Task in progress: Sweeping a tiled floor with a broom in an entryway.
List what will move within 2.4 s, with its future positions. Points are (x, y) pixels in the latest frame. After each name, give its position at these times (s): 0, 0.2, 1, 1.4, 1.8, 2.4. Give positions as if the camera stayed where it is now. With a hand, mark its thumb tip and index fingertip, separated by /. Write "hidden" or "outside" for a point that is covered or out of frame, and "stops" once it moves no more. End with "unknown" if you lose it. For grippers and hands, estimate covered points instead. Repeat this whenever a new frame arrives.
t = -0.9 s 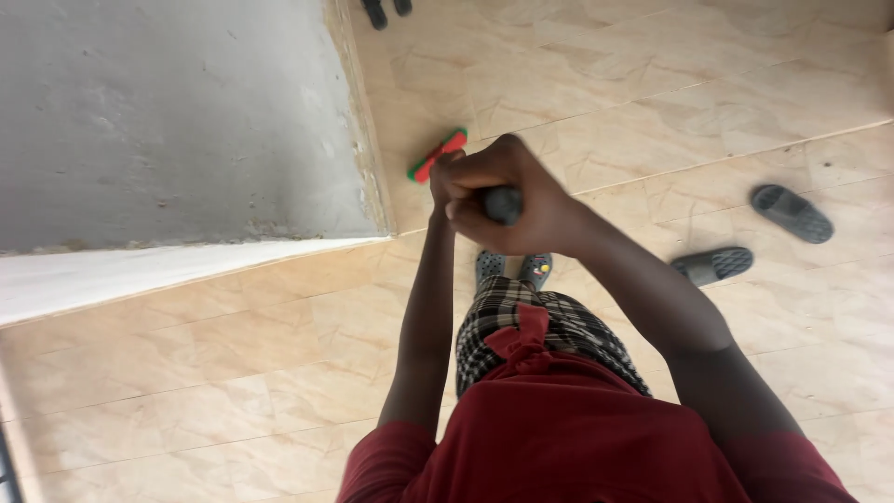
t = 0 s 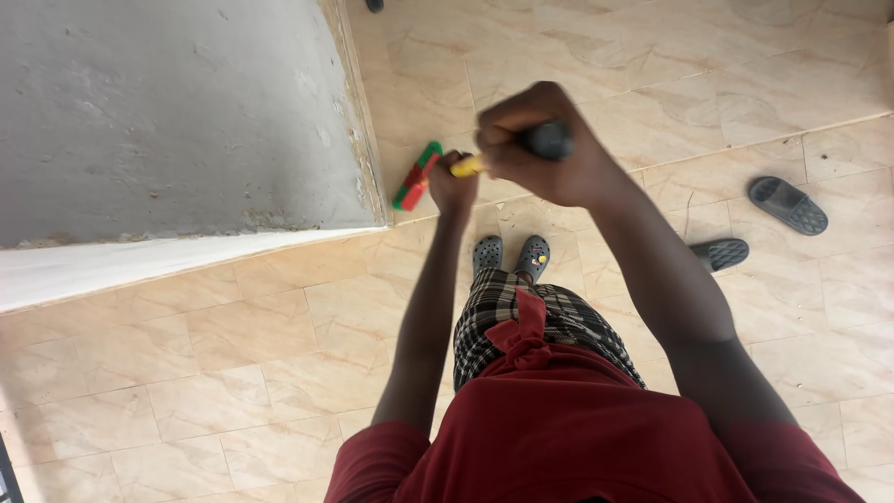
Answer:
red and green broom with yellow handle: (454, 169) (477, 177) (493, 179) (497, 112) (530, 143) (517, 89)
left hand: (467, 153)/(461, 167) (509, 163)/(499, 177) (522, 172)/(515, 171) (527, 97)/(510, 116) (555, 148)/(552, 144) (542, 88)/(518, 85)
right hand: (492, 165)/(533, 164) (568, 158)/(596, 155) (584, 150)/(616, 161) (590, 149)/(608, 153) (617, 125)/(645, 145) (572, 145)/(606, 148)

